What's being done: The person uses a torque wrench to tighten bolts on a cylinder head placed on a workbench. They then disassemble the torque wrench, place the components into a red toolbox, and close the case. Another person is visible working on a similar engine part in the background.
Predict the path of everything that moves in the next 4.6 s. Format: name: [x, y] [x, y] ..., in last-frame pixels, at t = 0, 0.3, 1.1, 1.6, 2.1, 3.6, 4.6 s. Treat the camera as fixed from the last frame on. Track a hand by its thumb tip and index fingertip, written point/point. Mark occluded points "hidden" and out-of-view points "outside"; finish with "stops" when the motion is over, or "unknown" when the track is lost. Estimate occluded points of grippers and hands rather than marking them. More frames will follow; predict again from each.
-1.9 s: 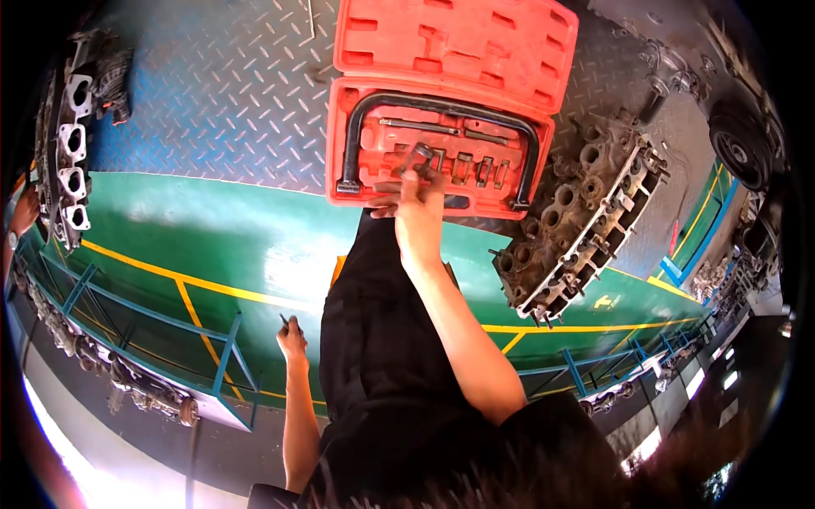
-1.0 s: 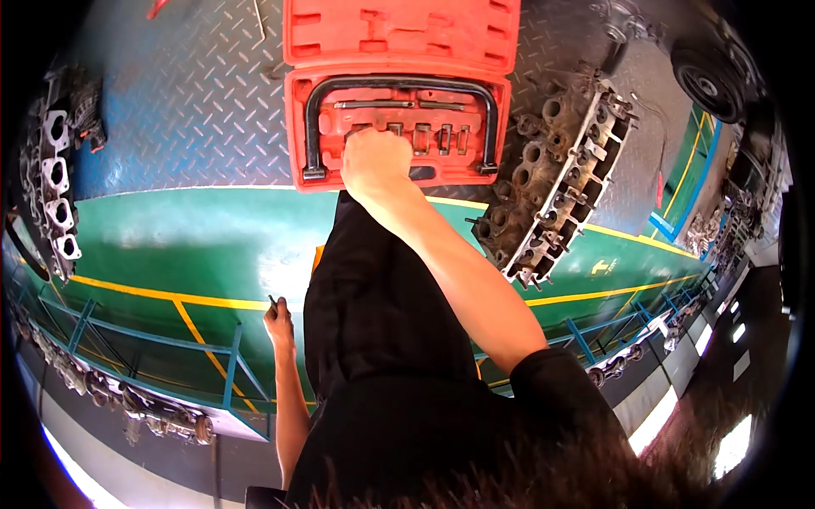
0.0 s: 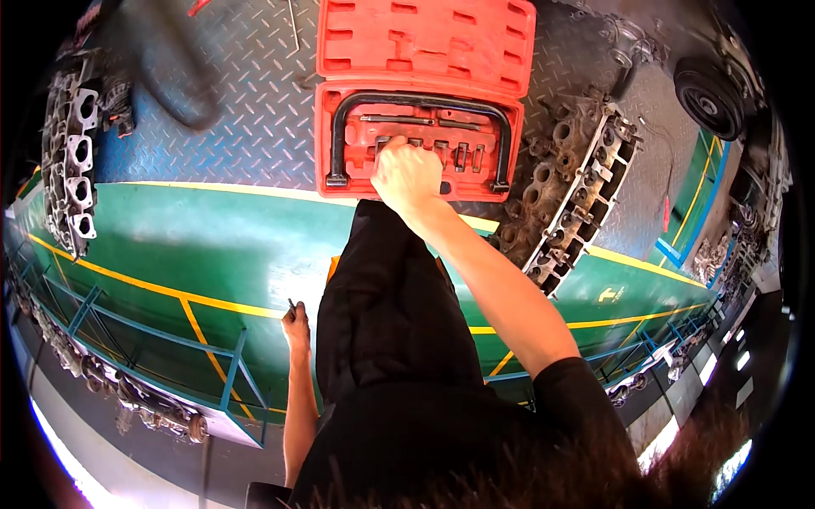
slotted cylindrical metal adapter: [383, 148] [384, 150] [387, 157] [387, 192] [383, 155] stops
dark threaded metal rod: [292, 308] [300, 301] [306, 317] [302, 306] [301, 276] [352, 153] [391, 185]
left hand: [300, 302]/[303, 319] [308, 296]/[311, 315] [313, 310]/[317, 327] [309, 299]/[314, 317] [310, 265]/[313, 285] [355, 151]/[353, 148] [399, 183]/[387, 160]
right hand: [388, 162]/[399, 162] [385, 157]/[401, 158] [394, 178]/[400, 143] [393, 204]/[395, 173] [390, 181]/[389, 134] [482, 138]/[491, 124] [474, 124]/[476, 129]

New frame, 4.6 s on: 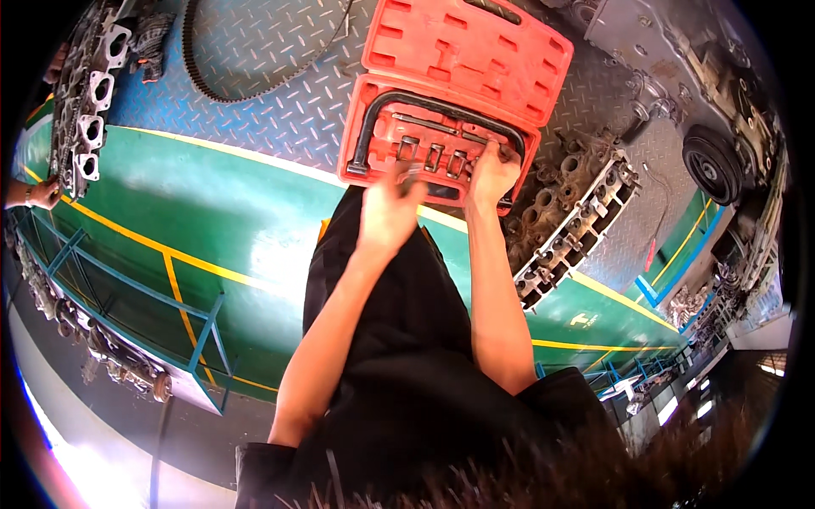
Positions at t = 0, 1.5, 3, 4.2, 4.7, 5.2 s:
dark threaded metal rod: [407, 182] [378, 135] hidden hidden hidden hidden
short steel rod: [476, 137] [426, 155] [495, 147] hidden hidden hidden
left hand: [416, 182]/[407, 158] [386, 144]/[366, 145] [465, 156]/[485, 129] [264, 217]/[270, 224] [281, 295]/[285, 291] [303, 299]/[307, 298]
right hand: [492, 140]/[492, 145] [413, 147]/[410, 157] [503, 159]/[504, 183] [520, 265]/[527, 258] [500, 103]/[512, 83] [482, 20]/outside

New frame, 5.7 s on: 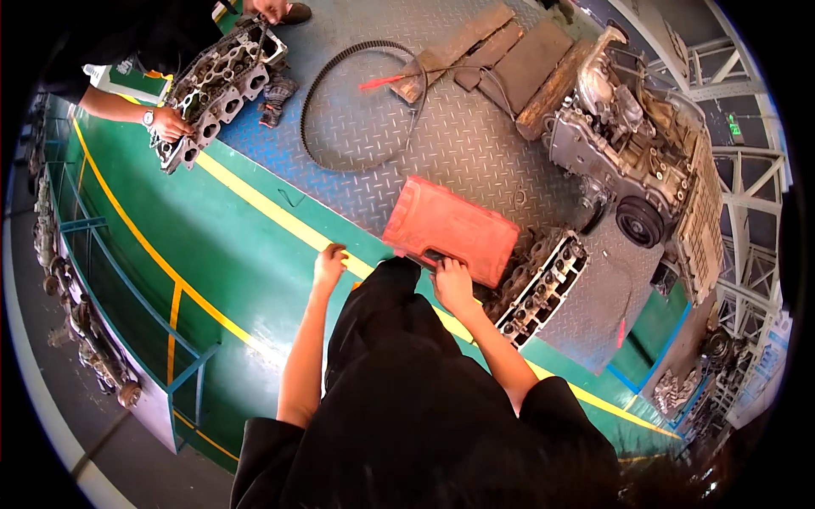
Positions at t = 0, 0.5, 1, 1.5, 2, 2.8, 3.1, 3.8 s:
red plastic tool case: [451, 232] [454, 232] [454, 228] [452, 230] [435, 232] [442, 224] [453, 224] [410, 276]
red-handled flexible pickup tool: [397, 79] [397, 79] [397, 79] [397, 79] [389, 81] [461, 159] [581, 328] [635, 322]
left hand: [339, 250]/[344, 248] [401, 258]/[402, 223] [409, 245]/[413, 230] [430, 262]/[440, 243] [465, 288]/[472, 278] [439, 262]/[437, 256] [443, 261]/[443, 245] [417, 303]/[410, 289]
right hand: [433, 277]/[442, 264] [434, 269]/[436, 270] [431, 266]/[434, 267] [439, 269]/[442, 269] [364, 82]/[381, 70] [456, 166]/[452, 166] [578, 332]/[565, 346] [619, 333]/[618, 331]

